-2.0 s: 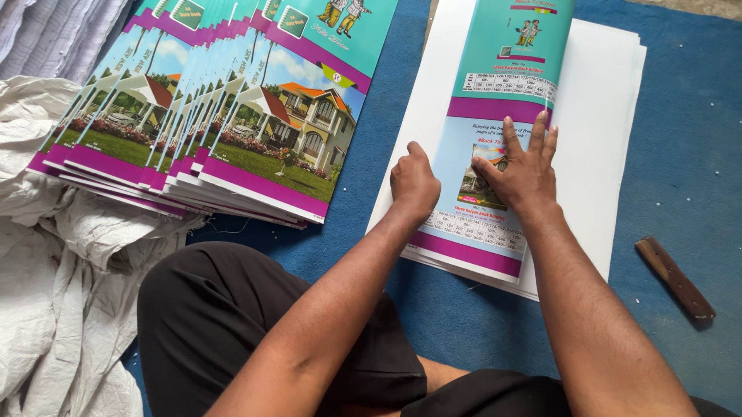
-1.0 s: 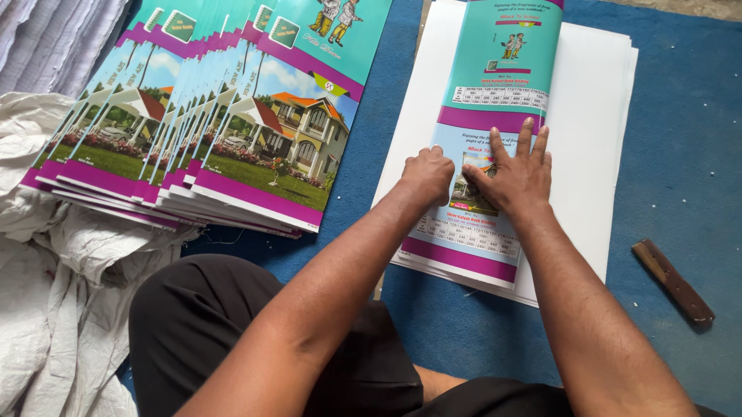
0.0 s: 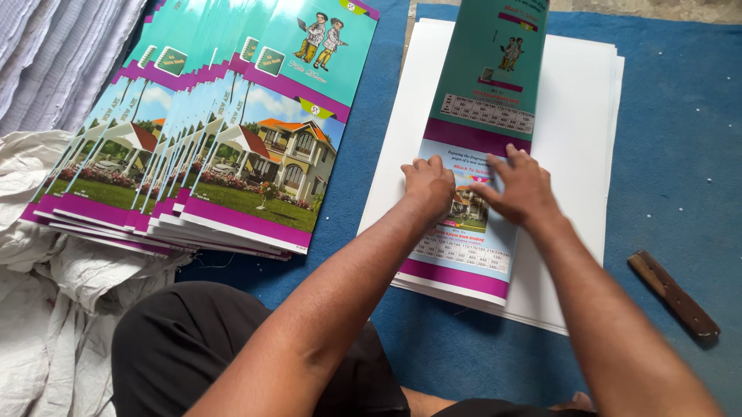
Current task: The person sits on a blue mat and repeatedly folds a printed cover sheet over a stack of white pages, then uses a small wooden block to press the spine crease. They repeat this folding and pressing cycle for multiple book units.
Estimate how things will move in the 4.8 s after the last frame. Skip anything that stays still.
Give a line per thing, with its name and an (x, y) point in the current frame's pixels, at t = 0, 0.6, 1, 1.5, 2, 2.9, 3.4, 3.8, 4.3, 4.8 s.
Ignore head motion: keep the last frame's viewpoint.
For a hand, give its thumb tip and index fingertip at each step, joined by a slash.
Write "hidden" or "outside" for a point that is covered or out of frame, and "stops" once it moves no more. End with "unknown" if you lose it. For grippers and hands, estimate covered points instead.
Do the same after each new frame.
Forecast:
dark brown wooden block: (674, 295) (665, 293) (660, 252) (542, 187) (535, 129) (545, 42) (541, 70) (532, 116) (514, 192) (504, 261)
left hand: (429, 231)/(442, 175) (426, 228)/(440, 170) (429, 231)/(444, 166) (427, 223)/(460, 160) (440, 200)/(457, 160) (431, 213)/(449, 160) (438, 193)/(454, 159) (445, 185)/(458, 161) (440, 189)/(457, 162) (438, 200)/(454, 162)
right hand: (472, 187)/(489, 154) (642, 282)/(660, 254) (638, 249)/(645, 235) (524, 195)/(510, 170) (522, 140)/(512, 118) (541, 51)/(553, 31) (533, 79)/(535, 55) (521, 125)/(515, 103) (507, 203)/(489, 181) (497, 268)/(484, 259)

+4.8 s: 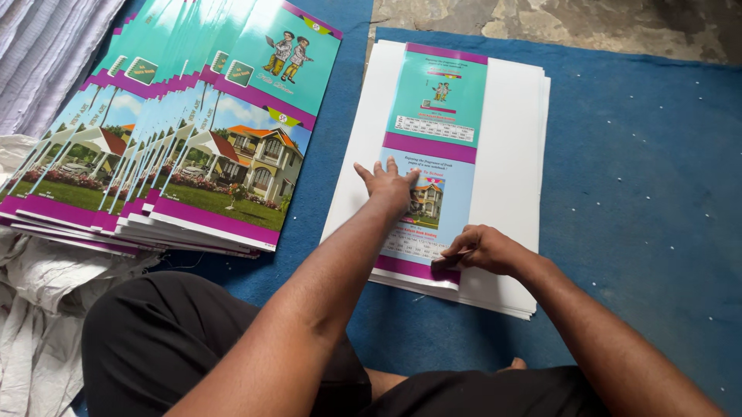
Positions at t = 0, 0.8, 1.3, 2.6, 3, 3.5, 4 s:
dark brown wooden block: (461, 257) (504, 272) (589, 270) (613, 281) stops
teal and purple cover with white pages: (430, 153) (435, 152) (432, 154) (354, 112) (301, 113) (285, 115) (284, 114)
teal and purple cover with white pages: (506, 180) (506, 180) (506, 180) (506, 180) (506, 180) (506, 180) (459, 159)
left hand: (404, 205)/(418, 171) (443, 224)/(435, 183) (464, 236)/(457, 188) (311, 140)/(307, 129) (232, 152)/(232, 130) (224, 168)/(216, 144) (331, 190)/(324, 176)
right hand: (457, 266)/(446, 258) (493, 274)/(482, 258) (581, 259)/(587, 241) (518, 243)/(564, 242) (516, 246)/(550, 248) (516, 244)/(556, 247) (546, 228)/(555, 225)

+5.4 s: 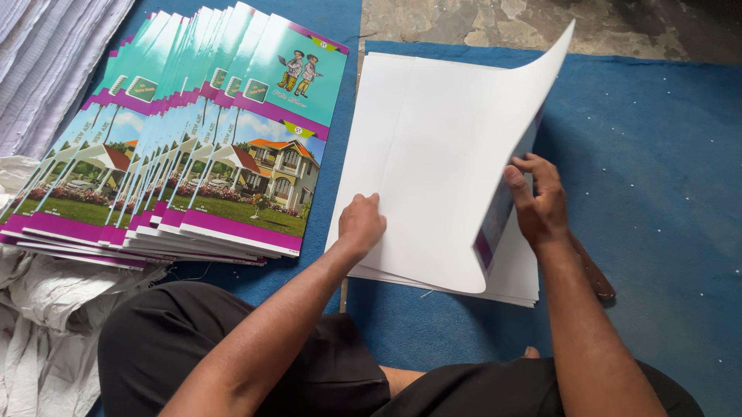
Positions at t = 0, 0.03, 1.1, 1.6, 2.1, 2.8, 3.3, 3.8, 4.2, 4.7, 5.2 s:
teal and purple cover with white pages: (464, 174) (463, 174) (459, 141) (454, 149) (450, 151) (448, 152) (448, 153) (444, 155) (436, 158) stops
left hand: (381, 218)/(374, 206) (381, 218)/(374, 206) (411, 196)/(406, 200) (400, 208)/(378, 189) (383, 200)/(377, 186) (383, 197)/(388, 173) (385, 198)/(395, 184) (412, 220)/(407, 197) (410, 218)/(407, 179) (411, 215)/(407, 176) (409, 212)/(408, 172)
right hand: (507, 170)/(513, 163) (503, 172)/(508, 163) (452, 164)/(477, 133) (438, 175)/(463, 144) (432, 179)/(456, 147) (428, 180)/(451, 150) (427, 180)/(449, 152) (426, 184)/(447, 154) (422, 190)/(452, 144) (426, 186)/(450, 146) (518, 192)/(530, 179)

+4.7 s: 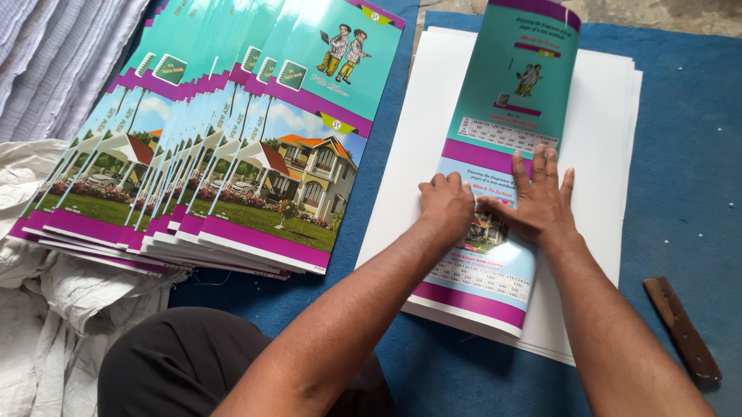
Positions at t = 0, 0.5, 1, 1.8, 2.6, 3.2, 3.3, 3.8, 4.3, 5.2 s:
dark brown wooden block: (682, 329) (682, 329) (679, 327) (639, 232) (562, 158) (570, 89) (571, 81) (577, 58) (569, 93) (552, 216)
left hand: (462, 235)/(461, 187) (459, 231)/(462, 182) (461, 243)/(463, 182) (459, 241)/(464, 183) (462, 214)/(462, 182) (451, 244)/(464, 180) (449, 247)/(464, 180) (444, 247)/(460, 178) (453, 233)/(463, 177) (460, 223)/(462, 177)
right hand: (483, 201)/(517, 152) (600, 218)/(616, 200) (683, 333)/(693, 309) (624, 229)/(618, 210) (557, 171)/(544, 146) (571, 103)/(567, 77) (573, 94)/(573, 68) (578, 72)/(590, 46) (564, 108)/(564, 82) (544, 223)/(530, 202)

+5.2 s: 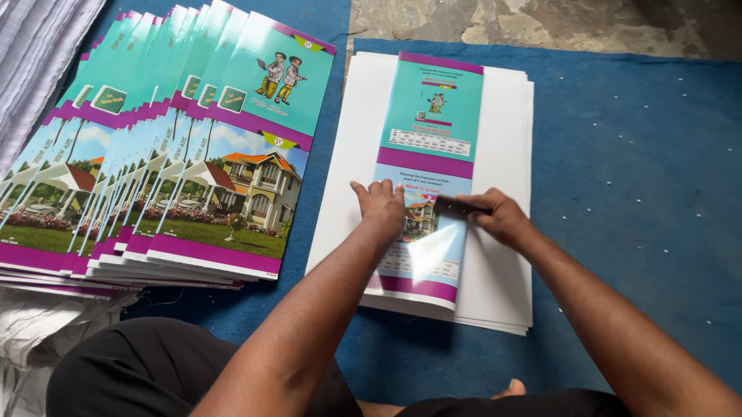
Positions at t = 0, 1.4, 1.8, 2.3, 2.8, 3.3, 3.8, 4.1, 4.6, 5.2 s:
dark brown wooden block: (470, 208) (541, 266) (594, 266) (607, 273) stops
teal and purple cover with white pages: (425, 169) (436, 172) (428, 171) (410, 161) (369, 125) (290, 138) (263, 141) stops
teal and purple cover with white pages: (502, 174) (502, 174) (502, 174) (502, 174) (502, 174) (502, 174) (502, 174) (502, 174) (442, 175) (447, 173)
left hand: (400, 224)/(398, 184) (464, 252)/(439, 206) (460, 254)/(429, 204) (433, 220)/(418, 226) (350, 164)/(341, 179) (221, 162)/(221, 174) (196, 188)/(183, 173) (272, 184)/(269, 170) (335, 222)/(317, 207) (342, 210)/(339, 207)
right hand: (470, 217)/(457, 201) (539, 266)/(528, 250) (590, 265)/(593, 243) (524, 240)/(546, 231) (504, 247)/(531, 244) (504, 244)/(537, 235) (500, 244)/(538, 228) (499, 242)/(539, 224) (517, 230)/(550, 217) (538, 217)/(548, 208)

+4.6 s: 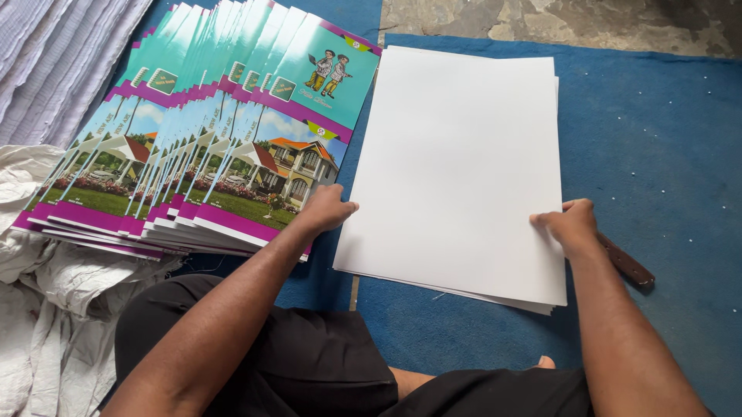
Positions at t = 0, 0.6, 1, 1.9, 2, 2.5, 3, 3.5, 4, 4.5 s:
teal and purple cover with white pages: (459, 166) (465, 163) (477, 172) (491, 161) (488, 155) (466, 141) (464, 149) (464, 153) (465, 155) (457, 157)
left hand: (355, 206)/(338, 192) (363, 194)/(360, 192) (382, 207)/(371, 180) (400, 214)/(388, 200) (402, 211)/(393, 189) (418, 190)/(413, 199) (417, 202)/(391, 184) (401, 201)/(388, 187) (400, 200)/(398, 188) (423, 228)/(423, 200)
right hand: (532, 218)/(563, 208) (553, 205)/(563, 198) (571, 196)/(577, 176) (485, 184)/(489, 153) (474, 182)/(478, 153) (434, 182)/(434, 163) (450, 176)/(476, 136) (441, 180)/(470, 143) (441, 184)/(468, 147) (455, 177)/(467, 146)

